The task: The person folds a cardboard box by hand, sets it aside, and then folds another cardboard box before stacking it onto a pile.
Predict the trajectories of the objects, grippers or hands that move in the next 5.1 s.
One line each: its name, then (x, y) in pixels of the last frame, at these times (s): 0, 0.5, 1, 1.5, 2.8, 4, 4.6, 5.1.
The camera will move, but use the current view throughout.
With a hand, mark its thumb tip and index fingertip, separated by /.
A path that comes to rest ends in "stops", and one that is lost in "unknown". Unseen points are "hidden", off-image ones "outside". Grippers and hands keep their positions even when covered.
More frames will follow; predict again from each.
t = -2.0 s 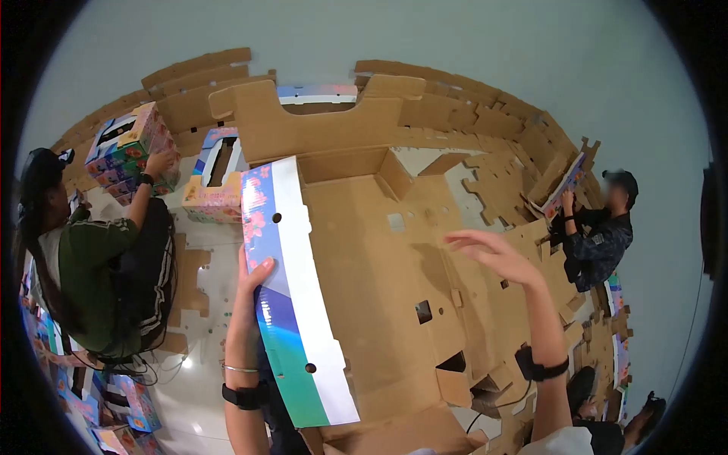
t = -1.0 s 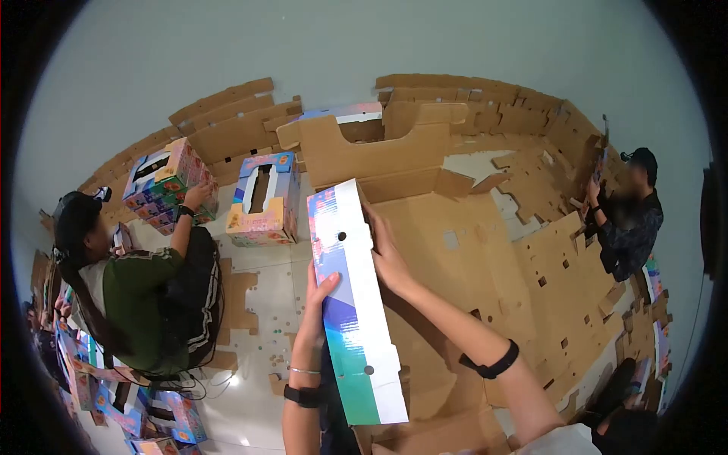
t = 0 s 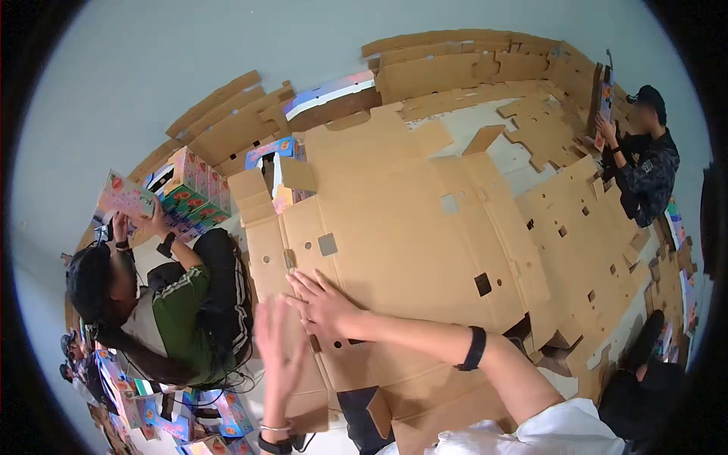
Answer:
printed cardboard peach box: (398, 262) (394, 279) (385, 277) (385, 273) (399, 277) (583, 252) (593, 265) (587, 261)
left hand: (312, 345)/(292, 309) (359, 396)/(355, 371) (354, 391)/(353, 370) (350, 389)/(348, 368) (317, 408)/(297, 393) (480, 230)/(475, 202) (510, 271)/(499, 257) (534, 262)/(533, 263)
right hand: (304, 319)/(286, 292) (420, 171)/(426, 146) (307, 208)/(300, 180) (452, 149)/(456, 126) (537, 297)/(534, 287) (614, 341)/(613, 340) (610, 354)/(612, 348) (601, 341)/(602, 340)

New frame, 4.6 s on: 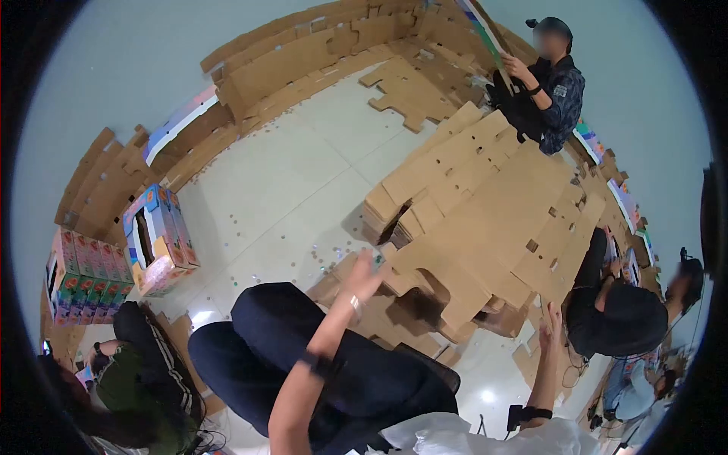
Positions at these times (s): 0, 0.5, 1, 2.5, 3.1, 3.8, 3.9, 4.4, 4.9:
printed cardboard peach box: (495, 227) (492, 224) (486, 232) (484, 208) (476, 212) (480, 218) (478, 218) (477, 219) (473, 211)
left hand: (385, 269)/(372, 253) (415, 248)/(414, 248) (407, 274)/(402, 277) (385, 261)/(383, 261) (380, 273)/(372, 265) (395, 284)/(389, 286) (391, 284)/(385, 286) (242, 292)/(237, 282) (170, 308)/(168, 306)
right hand: (550, 309)/(551, 300) (536, 295)/(537, 291) (541, 298)/(541, 297) (530, 298)/(528, 307) (538, 290)/(550, 290) (446, 316)/(462, 285) (441, 318)/(451, 285) (397, 297)/(390, 262) (366, 280)/(370, 257)

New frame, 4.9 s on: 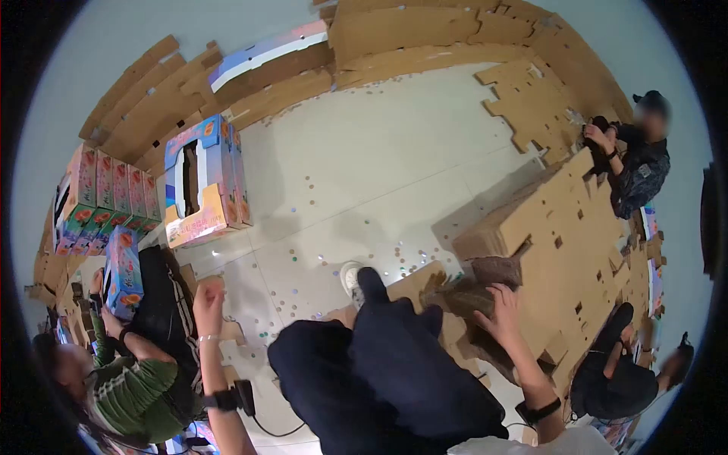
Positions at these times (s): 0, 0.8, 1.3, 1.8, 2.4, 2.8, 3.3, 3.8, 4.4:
printed cardboard peach box: (198, 180) (216, 198) (191, 291) (439, 427) (435, 394) (431, 421) (420, 386) (417, 387) (424, 405)
left hand: (220, 292)/(216, 288) (239, 249)/(209, 236) (256, 408)/(183, 381) outside (353, 415)/(316, 383) outside outside outside (332, 408)/(300, 363)
right hand: (476, 314)/(489, 292) (428, 358)/(425, 352) (461, 355)/(459, 340) (529, 325)/(497, 308) (507, 307)/(500, 273) (499, 310)/(485, 291) (498, 311)/(482, 304) (500, 310)/(486, 304) (512, 317)/(516, 321)

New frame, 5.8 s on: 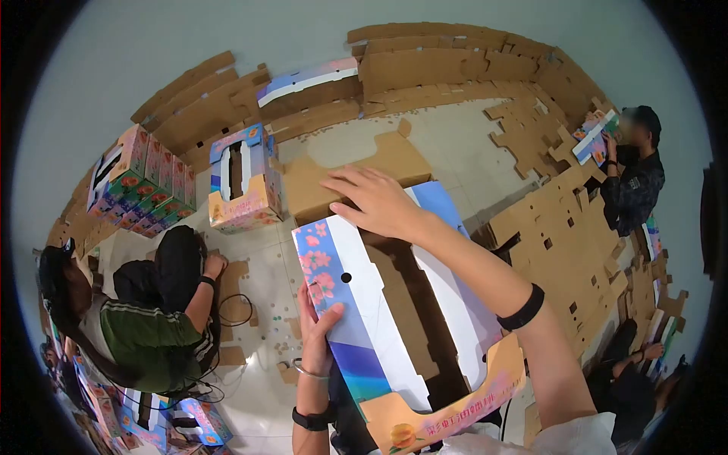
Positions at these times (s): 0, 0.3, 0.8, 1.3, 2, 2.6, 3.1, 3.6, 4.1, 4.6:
printed cardboard peach box: (404, 313) (376, 298) (382, 316) (390, 335) (380, 318) (373, 265) (392, 161) stops
printed cardboard peach box: (241, 174) (241, 174) (241, 174) (241, 174) (241, 174) (241, 174) (241, 174) (257, 155) (255, 180) (199, 134)
left hand: (340, 308)/(318, 278) (310, 294)/(300, 269) (367, 411)/(364, 408) outside (279, 430)/(252, 408) (224, 376)/(213, 358) (280, 232)/(265, 209) (252, 203)/(241, 190) (249, 211)/(239, 226) (186, 275)/(192, 284)
right hand: (338, 209)/(327, 182) (439, 265)/(422, 262) (505, 329)/(504, 342) (516, 346)/(527, 354) (536, 316)/(535, 287) (528, 314)/(523, 300) (419, 211)/(416, 215) (383, 272)/(389, 280) (390, 282)/(394, 287) (426, 222)/(423, 223)

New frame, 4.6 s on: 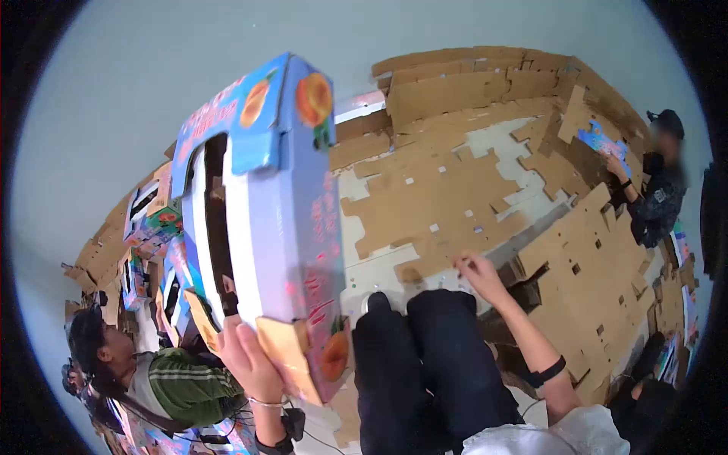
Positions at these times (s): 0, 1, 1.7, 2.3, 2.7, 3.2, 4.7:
printed cardboard peach box: (256, 227) (461, 379) (402, 370) (405, 376) (408, 390) (427, 376) (391, 324)
left hand: (245, 330)/(249, 335) (394, 380)/(358, 347) (387, 383)/(347, 328) (387, 380)/(334, 331) (389, 381)/(344, 329) (394, 381)/(345, 320) (311, 316)/(276, 282)
right hand: (459, 265)/(456, 264) (516, 295)/(515, 276) (359, 365)/(338, 343) (324, 417)/(306, 406) (391, 365)/(345, 377) (335, 254)/(319, 229) (483, 277)/(495, 282)

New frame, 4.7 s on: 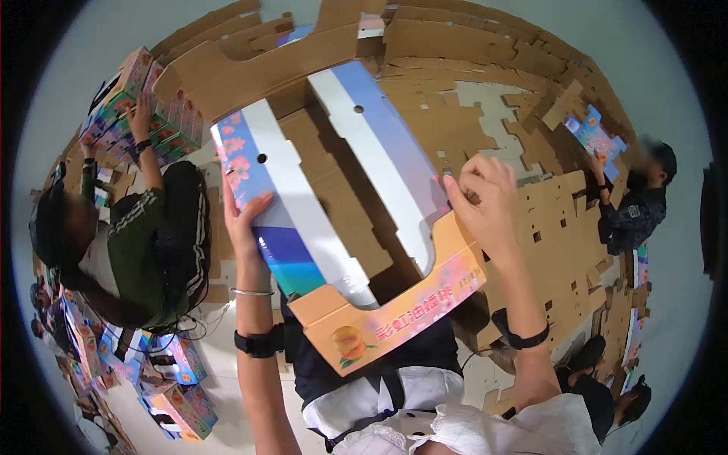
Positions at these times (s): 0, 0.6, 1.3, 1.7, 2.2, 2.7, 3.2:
printed cardboard peach box: (347, 199) (321, 209) (319, 226) (356, 250) (358, 251) (341, 229) (347, 213)
left hand: (264, 198)/(235, 164) (260, 206)/(225, 170) (252, 221)/(215, 182) (260, 241)/(235, 188) (237, 365)/(225, 297) (234, 372)/(239, 358) (225, 357)/(222, 342)
right hand: (450, 186)/(460, 195) (288, 324)/(305, 319) (487, 285)/(479, 227) (482, 281)/(492, 216) (503, 299)/(503, 270) (508, 297)/(503, 290) (510, 297)/(505, 288)

